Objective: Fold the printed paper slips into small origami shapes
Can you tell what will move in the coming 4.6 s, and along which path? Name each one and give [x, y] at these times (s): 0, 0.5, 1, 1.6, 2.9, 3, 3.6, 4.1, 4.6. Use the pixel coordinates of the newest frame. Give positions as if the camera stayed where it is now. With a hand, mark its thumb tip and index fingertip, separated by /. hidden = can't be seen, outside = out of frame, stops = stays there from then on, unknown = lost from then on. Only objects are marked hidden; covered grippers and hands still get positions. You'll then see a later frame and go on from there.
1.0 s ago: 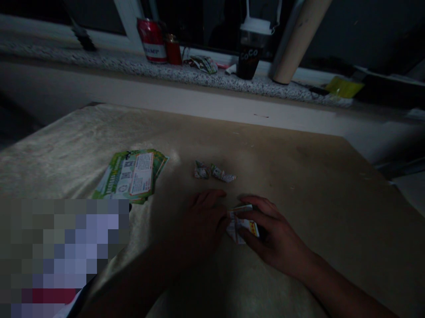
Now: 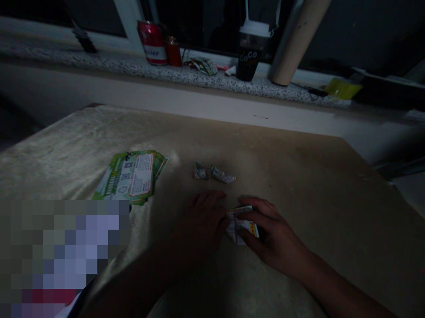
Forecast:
right hand: [244, 228]/[234, 219] [244, 229]/[235, 219] [244, 228]/[235, 219] [244, 228]/[235, 219] [244, 228]/[236, 219] [244, 228]/[235, 219] [244, 229]/[236, 219] [243, 230]/[235, 219] [238, 235]/[233, 221]

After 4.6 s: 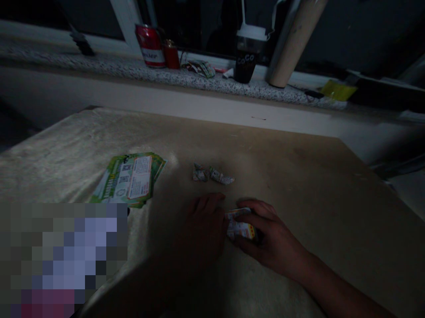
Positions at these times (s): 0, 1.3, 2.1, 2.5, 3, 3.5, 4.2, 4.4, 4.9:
white printed paper slip with yellow stripe: [239, 227] [238, 227] [237, 226] [235, 226] [235, 226] [238, 223] [245, 211] stops
left hand: [222, 218]/[225, 217] [222, 218]/[227, 218] [223, 218]/[222, 221] [220, 218]/[220, 221] [220, 216]/[220, 219] [220, 217]/[220, 220] [229, 211]/[229, 220] stops
right hand: [237, 237]/[232, 222] [242, 230]/[236, 223] [235, 238]/[229, 221] [235, 238]/[229, 222] [236, 237]/[229, 222] [237, 232]/[232, 213] [260, 216]/[261, 209] stops

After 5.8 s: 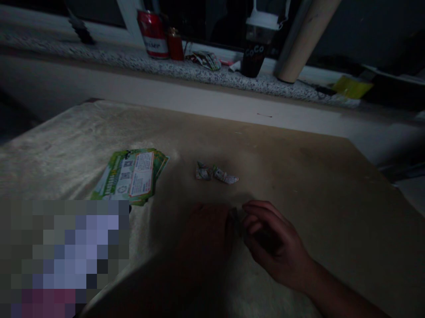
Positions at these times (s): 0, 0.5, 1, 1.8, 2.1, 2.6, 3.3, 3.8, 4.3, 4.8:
left hand: [227, 218]/[229, 228] [227, 218]/[228, 228] [225, 222]/[221, 232] [221, 224]/[222, 233] [221, 224]/[221, 232] [221, 224]/[222, 232] [216, 226]/[210, 227] [223, 228]/[227, 229] [234, 237]/[228, 227] [236, 237]/[224, 231]
right hand: [249, 237]/[242, 213] [252, 230]/[244, 210] [240, 239]/[231, 226] [239, 239]/[231, 223] [241, 239]/[230, 223] [241, 240]/[228, 225] [240, 241]/[228, 226] [247, 234]/[226, 226] [251, 233]/[227, 226] [247, 235]/[227, 226]

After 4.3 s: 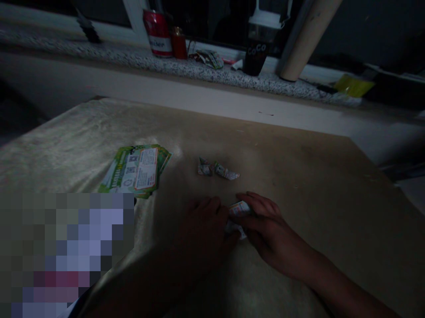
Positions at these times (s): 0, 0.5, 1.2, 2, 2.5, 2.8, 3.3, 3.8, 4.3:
white printed paper slip with yellow stripe: [237, 219] [236, 216] [232, 217] [234, 218] [237, 217] [239, 221] [240, 216] [242, 219] [255, 235]
left hand: [235, 230]/[229, 221] [237, 231]/[225, 225] [208, 218]/[206, 223] [211, 220]/[213, 221] [223, 226]/[228, 207] [229, 228]/[233, 214] [236, 217]/[234, 214] [237, 221]/[233, 228] [230, 229]/[254, 219]
right hand: [251, 227]/[228, 219] [247, 228]/[228, 220] [243, 233]/[230, 221] [240, 232]/[230, 222] [245, 229]/[237, 201] [249, 225]/[249, 198] [248, 226]/[249, 230] [252, 223]/[252, 219] [266, 229]/[266, 223]

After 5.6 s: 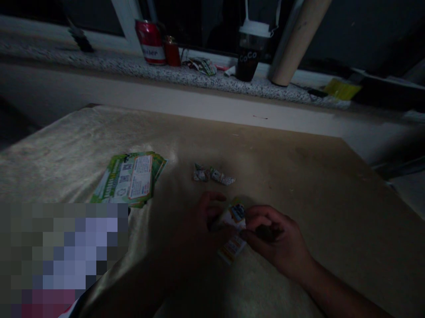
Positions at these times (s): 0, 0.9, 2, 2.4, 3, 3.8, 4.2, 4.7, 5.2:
white printed paper slip with yellow stripe: [232, 232] [242, 271] [239, 251] [231, 231] [234, 226] [243, 211] [241, 212] [241, 212] [236, 208]
left hand: [237, 231]/[231, 208] [245, 268]/[240, 274] [243, 240]/[245, 229] [229, 222]/[230, 215] [227, 209]/[224, 192] [234, 217]/[237, 230] [236, 219]/[229, 230] [236, 218]/[225, 228] [229, 213]/[217, 225]
right hand: [242, 234]/[245, 222] [248, 220]/[249, 221] [247, 228]/[248, 232] [243, 233]/[247, 238] [253, 232]/[247, 229] [255, 225]/[254, 224] [255, 223]/[256, 234] [254, 221]/[258, 233] [261, 216]/[255, 232]

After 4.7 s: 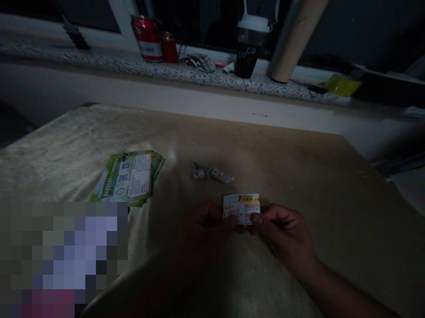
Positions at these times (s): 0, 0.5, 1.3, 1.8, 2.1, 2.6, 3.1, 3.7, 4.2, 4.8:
white printed paper slip with yellow stripe: [241, 209] [236, 205] [238, 207] [232, 210] [229, 213] [246, 195] [236, 206] [235, 208] [235, 213] [244, 209]
left hand: [236, 216]/[225, 226] [229, 210]/[217, 223] [237, 215]/[223, 225] [244, 222]/[234, 214] [242, 222]/[225, 223] [218, 207]/[197, 218] [241, 218]/[242, 227] [243, 224]/[249, 232] [243, 226]/[245, 229] [243, 228]/[241, 232]
right hand: [254, 219]/[258, 230] [260, 213]/[255, 229] [255, 214]/[253, 236] [246, 219]/[247, 239] [244, 218]/[245, 240] [262, 206]/[256, 218] [251, 216]/[250, 233] [249, 222]/[249, 238] [246, 227]/[245, 235] [259, 220]/[256, 228]

